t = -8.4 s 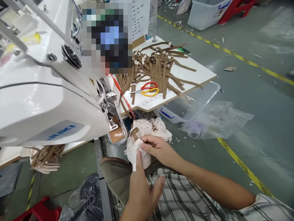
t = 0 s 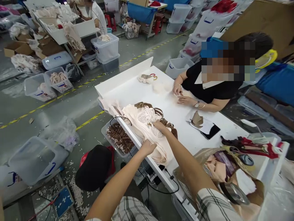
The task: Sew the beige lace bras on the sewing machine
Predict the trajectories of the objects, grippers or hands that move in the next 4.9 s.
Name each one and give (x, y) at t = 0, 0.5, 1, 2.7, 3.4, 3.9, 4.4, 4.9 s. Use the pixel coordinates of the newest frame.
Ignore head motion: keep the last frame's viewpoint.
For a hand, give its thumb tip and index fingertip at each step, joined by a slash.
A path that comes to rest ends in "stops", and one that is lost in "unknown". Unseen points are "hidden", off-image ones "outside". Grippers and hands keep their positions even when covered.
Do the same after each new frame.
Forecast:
pale pink fabric strip: (112, 107) (112, 107) hidden (98, 141) (93, 158) (96, 147) (104, 146) (112, 177)
left hand: (155, 139)/(154, 139) (110, 112)/(108, 112) unknown

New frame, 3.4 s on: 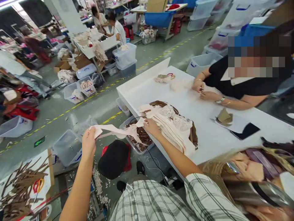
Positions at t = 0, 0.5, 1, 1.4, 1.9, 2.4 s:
pale pink fabric strip: (119, 131) (120, 126) (126, 126) (134, 135) (95, 204) outside
left hand: (95, 126)/(96, 128) (104, 127)/(106, 127) (108, 129)/(108, 130) (114, 132)/(116, 131) unknown
right hand: (143, 123)/(143, 122) (134, 125)/(137, 123) (145, 122)/(147, 122) (154, 119)/(154, 117) (108, 176)/(105, 168) outside

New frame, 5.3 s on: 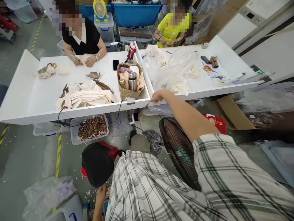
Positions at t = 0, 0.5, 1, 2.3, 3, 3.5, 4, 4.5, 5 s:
large clear plastic bag: (172, 71) (178, 60) (161, 60) (172, 48) stops
right hand: (149, 103)/(153, 104) (182, 69)/(189, 69) (153, 83)/(152, 81) (170, 78)/(173, 80) (171, 80)/(178, 78) (168, 82)/(171, 83) stops

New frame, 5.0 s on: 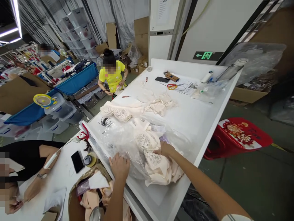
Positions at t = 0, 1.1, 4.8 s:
right hand: (153, 152)/(160, 143) (157, 124)/(163, 119) unknown

